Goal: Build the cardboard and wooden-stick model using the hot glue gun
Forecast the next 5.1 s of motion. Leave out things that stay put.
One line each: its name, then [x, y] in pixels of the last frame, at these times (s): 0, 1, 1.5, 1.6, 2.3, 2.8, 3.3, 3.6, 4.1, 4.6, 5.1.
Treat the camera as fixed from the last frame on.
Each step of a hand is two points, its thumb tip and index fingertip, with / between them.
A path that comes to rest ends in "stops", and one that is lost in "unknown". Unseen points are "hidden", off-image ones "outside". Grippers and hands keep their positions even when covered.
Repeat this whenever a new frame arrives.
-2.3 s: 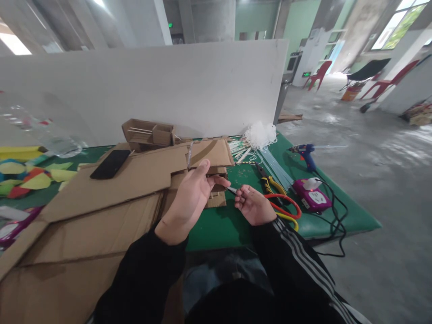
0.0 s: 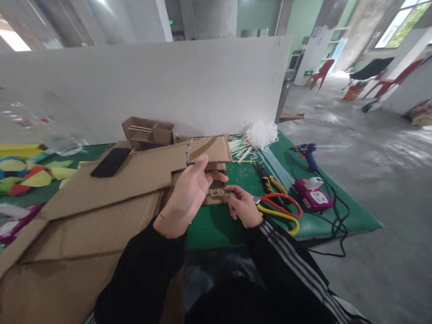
right hand: [222, 193]/[224, 190] [226, 188]/[227, 190] [227, 192]/[229, 188] [227, 191]/[228, 187] [230, 188]/[231, 188] [235, 187]/[238, 193] [233, 190]/[230, 190] [237, 191]/[231, 189] [235, 211]/[224, 210] [240, 204]/[231, 200] [243, 212]/[224, 204]

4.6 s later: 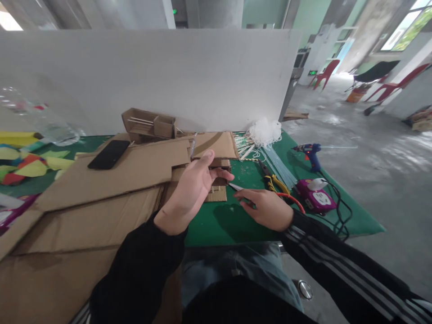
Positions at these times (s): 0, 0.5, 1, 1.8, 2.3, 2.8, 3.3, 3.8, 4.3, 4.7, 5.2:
right hand: [243, 202]/[233, 198] [245, 210]/[226, 202] [242, 205]/[229, 200] [236, 214]/[227, 201] [238, 206]/[236, 211] [238, 201]/[238, 198] [236, 204]/[234, 203] [236, 205]/[241, 206] [242, 198]/[243, 202] [243, 201]/[236, 203] [241, 204]/[239, 199]

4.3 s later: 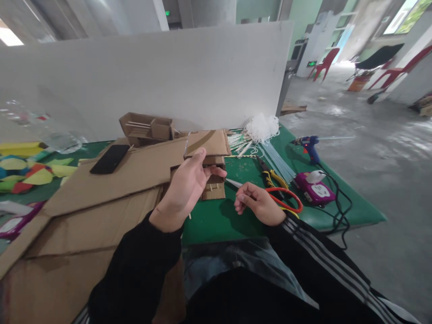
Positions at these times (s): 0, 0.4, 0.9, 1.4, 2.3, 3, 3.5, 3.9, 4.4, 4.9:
right hand: [237, 194]/[239, 198] [238, 197]/[233, 200] [237, 201]/[235, 195] [233, 200]/[234, 197] [239, 200]/[229, 198] [231, 219]/[227, 199] [238, 209]/[232, 197] [239, 207]/[233, 203] [236, 209]/[234, 209] [237, 208]/[237, 214]

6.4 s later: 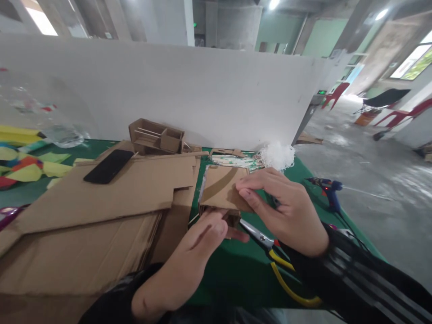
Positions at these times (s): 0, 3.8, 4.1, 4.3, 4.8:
cardboard and wooden-stick model with a wide end panel: [224, 200] [231, 199] [233, 210] [231, 211] [227, 204]
left hand: [224, 220]/[241, 211] [211, 208]/[240, 194] [212, 212]/[238, 196] [214, 208]/[238, 192] [220, 210]/[237, 191]

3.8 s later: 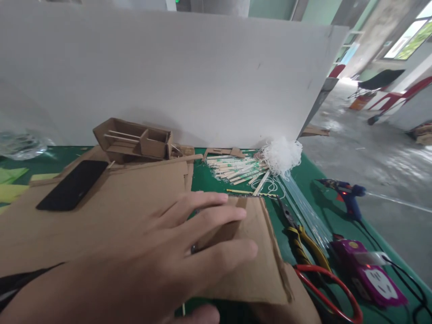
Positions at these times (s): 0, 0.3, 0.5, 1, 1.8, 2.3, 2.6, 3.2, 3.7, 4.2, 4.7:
cardboard and wooden-stick model with a wide end panel: [243, 261] [242, 258] [239, 255] [234, 254] [213, 241] [213, 222] [216, 215] stops
left hand: [211, 279]/[259, 258] [212, 285]/[255, 260] [216, 282]/[256, 255] [226, 285]/[253, 254] [185, 183]/[193, 167] [199, 180]/[210, 165] [206, 177]/[211, 159] [206, 176]/[209, 161] stops

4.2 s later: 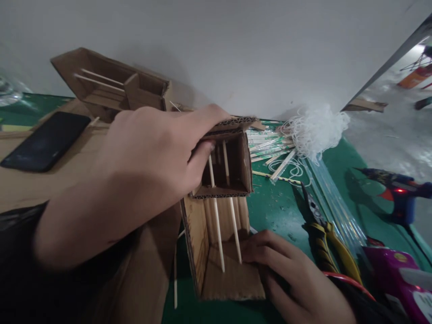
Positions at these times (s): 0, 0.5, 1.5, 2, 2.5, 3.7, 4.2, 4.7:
cardboard and wooden-stick model with a wide end panel: [223, 204] [222, 204] [223, 205] [216, 205] [239, 210] [295, 180] [297, 182] [293, 185]
left hand: [211, 143]/[217, 119] [209, 145]/[217, 118] [208, 143]/[216, 119] [192, 134]/[210, 114] [214, 146]/[228, 126] [246, 208]/[255, 206] [266, 240]/[268, 233] unknown
right hand: [269, 274]/[238, 268] [268, 270]/[244, 266] [237, 246]/[241, 261] [274, 217]/[269, 205] [257, 229]/[240, 205] [286, 202]/[270, 188] [293, 199]/[267, 188] [290, 208]/[276, 192]

